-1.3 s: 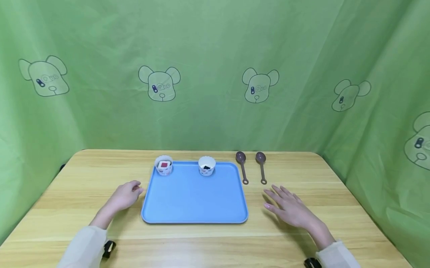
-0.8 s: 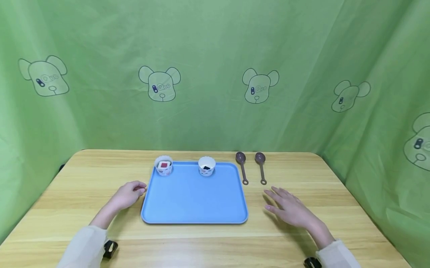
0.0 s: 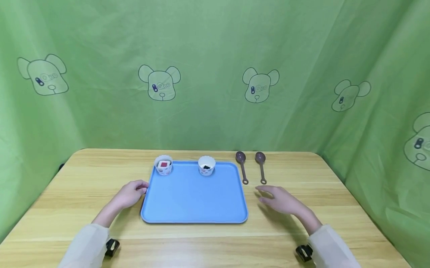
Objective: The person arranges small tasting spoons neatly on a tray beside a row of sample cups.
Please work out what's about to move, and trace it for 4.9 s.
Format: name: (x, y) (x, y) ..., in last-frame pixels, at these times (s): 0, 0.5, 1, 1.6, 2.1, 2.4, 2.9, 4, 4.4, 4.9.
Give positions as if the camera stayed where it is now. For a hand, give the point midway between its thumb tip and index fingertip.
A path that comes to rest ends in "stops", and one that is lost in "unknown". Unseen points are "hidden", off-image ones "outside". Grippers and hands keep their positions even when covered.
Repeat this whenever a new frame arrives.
right hand: (268, 191) (264, 186) (262, 180) (260, 174) (259, 172) (259, 170) (256, 168) stops

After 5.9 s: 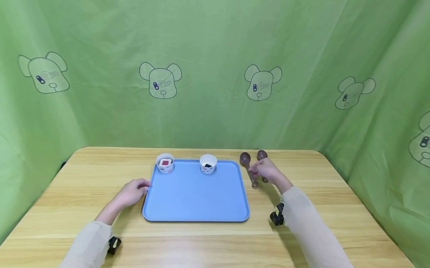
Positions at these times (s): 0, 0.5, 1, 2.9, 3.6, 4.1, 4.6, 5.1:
brown plastic spoon: (249, 167) (249, 166) (247, 165) (221, 163) (209, 163) (201, 163) (193, 168) (191, 175)
right hand: (261, 168) (263, 168) (261, 168) (235, 166) (223, 166) (214, 167) (206, 171) (204, 175)

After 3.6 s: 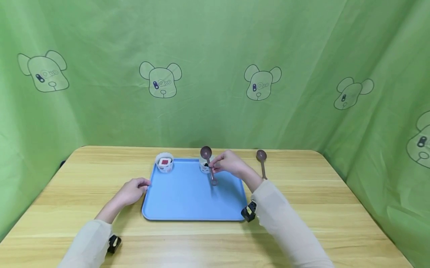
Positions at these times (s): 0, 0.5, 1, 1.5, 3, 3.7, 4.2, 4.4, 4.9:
brown plastic spoon: (209, 162) (201, 163) (192, 168) (191, 174) stops
right hand: (223, 165) (214, 166) (206, 170) (204, 174) (207, 175) (219, 173) (233, 170) (240, 168) (259, 164)

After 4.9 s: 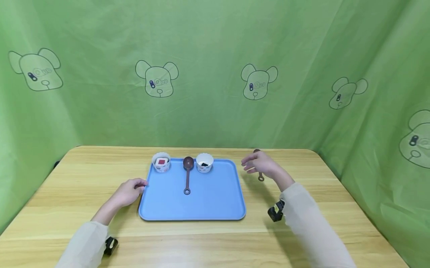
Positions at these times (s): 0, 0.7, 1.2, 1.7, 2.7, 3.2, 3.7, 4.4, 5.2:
right hand: (256, 163) (269, 163) (274, 165) (273, 169) (271, 169) (270, 169) (270, 169) (270, 169) (267, 165)

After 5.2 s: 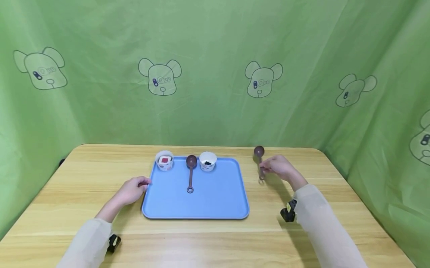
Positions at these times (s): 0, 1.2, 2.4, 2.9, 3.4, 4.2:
brown plastic spoon: (260, 161) (249, 159) (234, 165) (230, 168) (230, 171) (228, 172)
right hand: (271, 165) (263, 164) (248, 170) (245, 173) (244, 175) (242, 177)

